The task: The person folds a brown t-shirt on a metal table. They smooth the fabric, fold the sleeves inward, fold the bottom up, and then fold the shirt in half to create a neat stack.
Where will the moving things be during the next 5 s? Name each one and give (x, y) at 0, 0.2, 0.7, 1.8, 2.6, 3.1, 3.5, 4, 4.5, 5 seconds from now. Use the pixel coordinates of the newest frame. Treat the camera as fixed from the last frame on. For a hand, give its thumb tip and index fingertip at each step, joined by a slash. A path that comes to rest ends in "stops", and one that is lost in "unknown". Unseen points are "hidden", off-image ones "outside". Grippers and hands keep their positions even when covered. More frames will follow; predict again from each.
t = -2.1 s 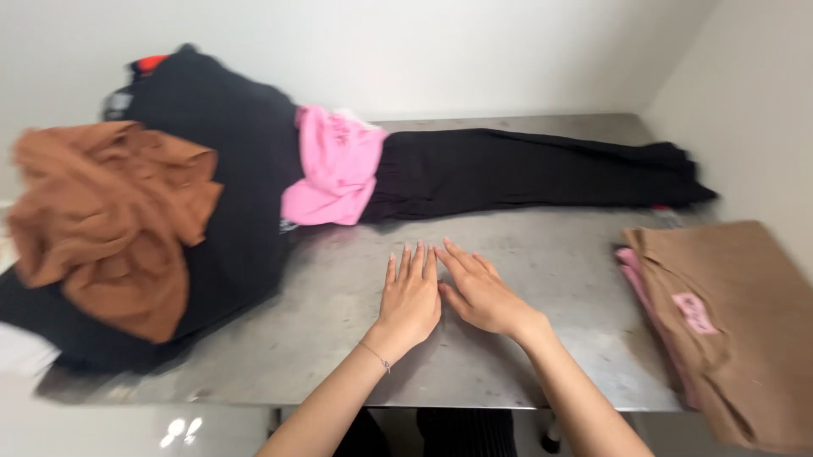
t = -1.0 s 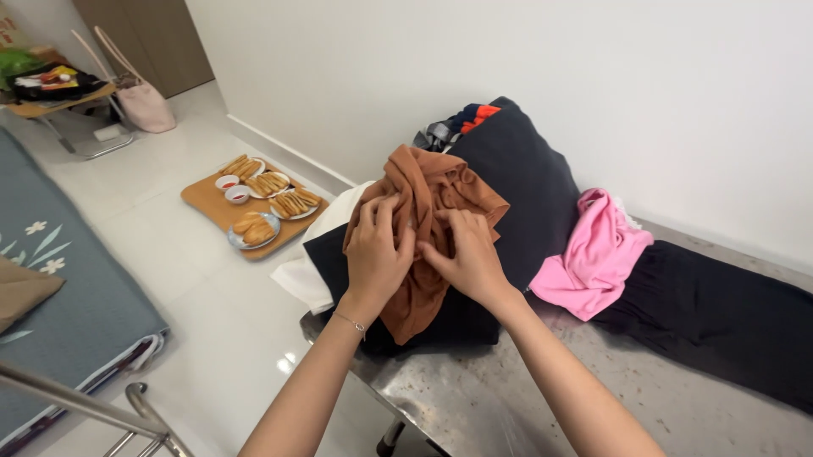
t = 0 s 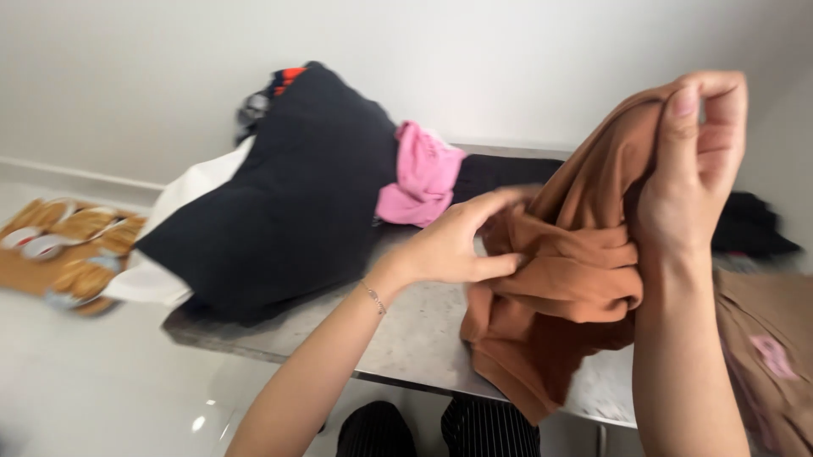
rust-brown t-shirt: (572, 267) (621, 290) (579, 278) (556, 273) (533, 287) (523, 263) (560, 298) (536, 317) (529, 327) (572, 379)
left hand: (515, 260)/(541, 191) (519, 228)/(532, 222) (383, 165)/(383, 152) (508, 160)/(524, 151) (514, 244)/(526, 223) (451, 133)/(456, 136) (535, 304)/(543, 229) (511, 323)/(511, 314) (436, 333)/(430, 314) (428, 300)/(372, 315)
right hand: (687, 91)/(676, 108) outside/(802, 134) outside/(805, 259) (545, 300)/(539, 295) (536, 256)/(550, 212) (494, 297)/(491, 293) (572, 267)/(565, 262) (578, 395)/(568, 365) (659, 380)/(641, 360) (804, 384)/(785, 407)

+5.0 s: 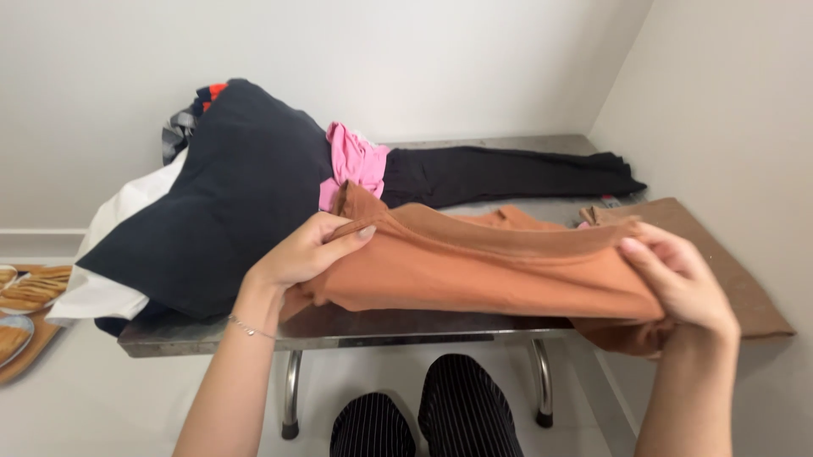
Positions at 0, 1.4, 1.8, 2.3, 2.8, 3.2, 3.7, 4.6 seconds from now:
rust-brown t-shirt: (483, 267) (451, 253) (446, 238) (454, 237) (438, 244) (455, 231) (467, 246) (449, 318)
left hand: (373, 233)/(331, 251) (378, 193)/(370, 177) (436, 297)/(443, 273) (427, 222)/(430, 231) (453, 265)/(454, 267) (451, 239)/(448, 239) (461, 193)/(466, 202) (379, 256)/(357, 246)
right hand: (623, 241)/(617, 260) (502, 191)/(512, 186) (492, 313)/(487, 277) (502, 228)/(501, 237) (484, 207)/(488, 204) (482, 260)/(485, 253) (475, 277)/(500, 254) (494, 230)/(511, 213)

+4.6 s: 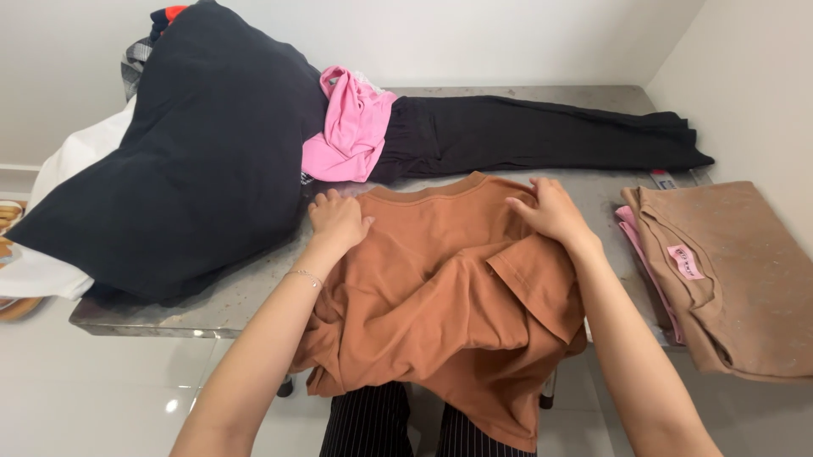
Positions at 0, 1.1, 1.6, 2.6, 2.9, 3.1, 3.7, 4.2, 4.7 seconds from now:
rust-brown t-shirt: (445, 298) (458, 233) (516, 168) (523, 145) (500, 162) (477, 167) (463, 191) (461, 218) (460, 227)
left hand: (372, 222)/(349, 209) (352, 76)/(347, 73) outside outside outside outside (363, 78)/(356, 80) (374, 116)/(368, 115) (379, 104)/(377, 106)
right hand: (506, 203)/(530, 182) (626, 75)/(622, 68) outside outside outside outside (565, 76)/(563, 75) (538, 123)/(538, 125) (532, 129)/(537, 126)

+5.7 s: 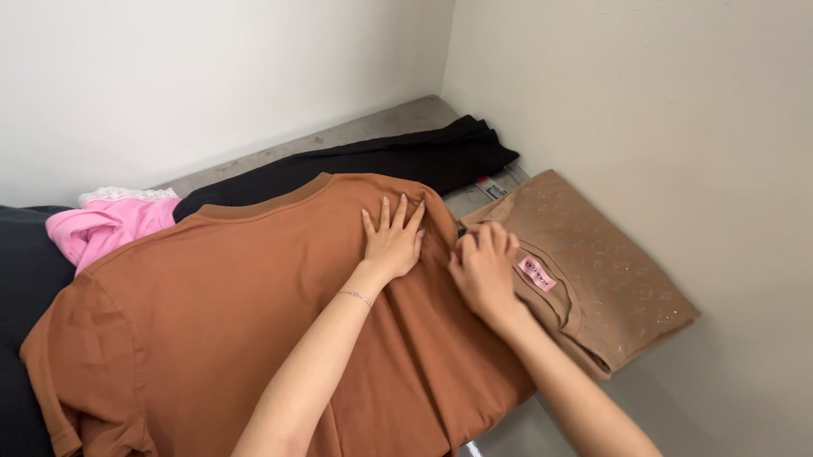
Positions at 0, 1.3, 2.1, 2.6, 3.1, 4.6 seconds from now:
rust-brown t-shirt: (280, 324) (275, 316) (281, 318) (270, 328) (264, 326) (291, 341)
left hand: (422, 234)/(423, 207) (427, 229)/(419, 204) (440, 205)/(440, 208) (437, 204)/(398, 198) (381, 203)/(387, 179) (341, 193)/(341, 170)
right hand: (456, 260)/(464, 251) (522, 202)/(529, 211) (463, 279)/(467, 269) (394, 354)/(395, 337) (481, 308)/(466, 283) (419, 346)/(402, 299)

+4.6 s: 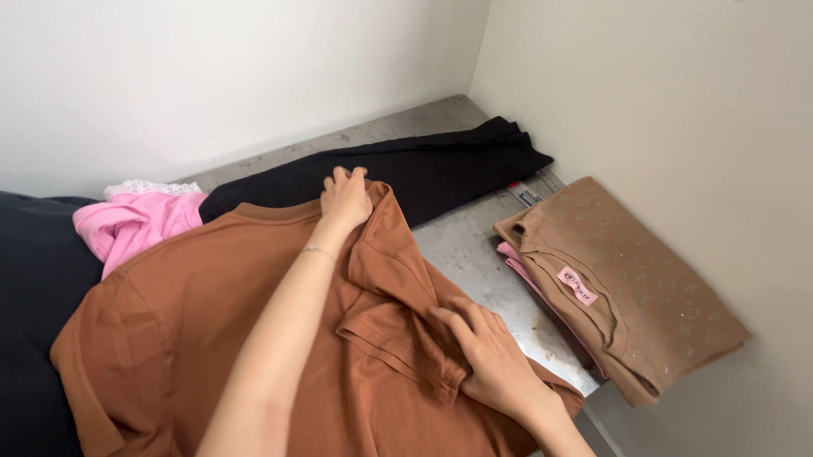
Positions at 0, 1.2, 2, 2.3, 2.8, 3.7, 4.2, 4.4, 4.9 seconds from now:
rust-brown t-shirt: (311, 349) (302, 355) (318, 357) (330, 357) (309, 366) (314, 377) (303, 372) (310, 367) (305, 358)
left hand: (364, 194)/(364, 170) (399, 204)/(374, 193) (368, 184)/(372, 192) (371, 183)/(365, 191) (364, 218)/(361, 224) (314, 212)/(318, 211) (367, 221)/(356, 229) (390, 210)/(355, 208) (383, 201)/(369, 201)
right hand: (448, 362)/(431, 312) (442, 373)/(400, 343) (570, 425)/(565, 398) (535, 456)/(552, 430) outside/(531, 445) outside outside outside outside

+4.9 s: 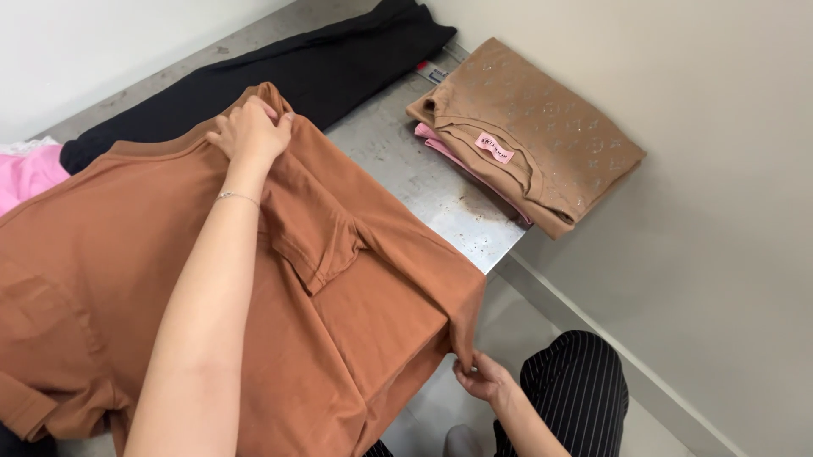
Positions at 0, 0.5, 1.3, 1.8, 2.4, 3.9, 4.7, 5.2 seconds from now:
rust-brown t-shirt: (260, 298) (256, 294) (287, 263) (278, 265) (287, 257) (280, 284) (293, 269) (291, 253)
left hand: (291, 114)/(276, 118) (288, 82)/(283, 95) (319, 71)/(304, 85) (309, 80)/(285, 88) (310, 62)/(293, 72) (269, 143)/(255, 142) (312, 112)/(306, 80) (318, 94)/(308, 71)
right hand: (458, 348)/(460, 348) (488, 358)/(483, 331) (547, 374)/(541, 361) (554, 381)/(558, 376) (555, 419)/(559, 379) (319, 208)/(322, 187) (355, 103)/(354, 90) (335, 108)/(339, 77)

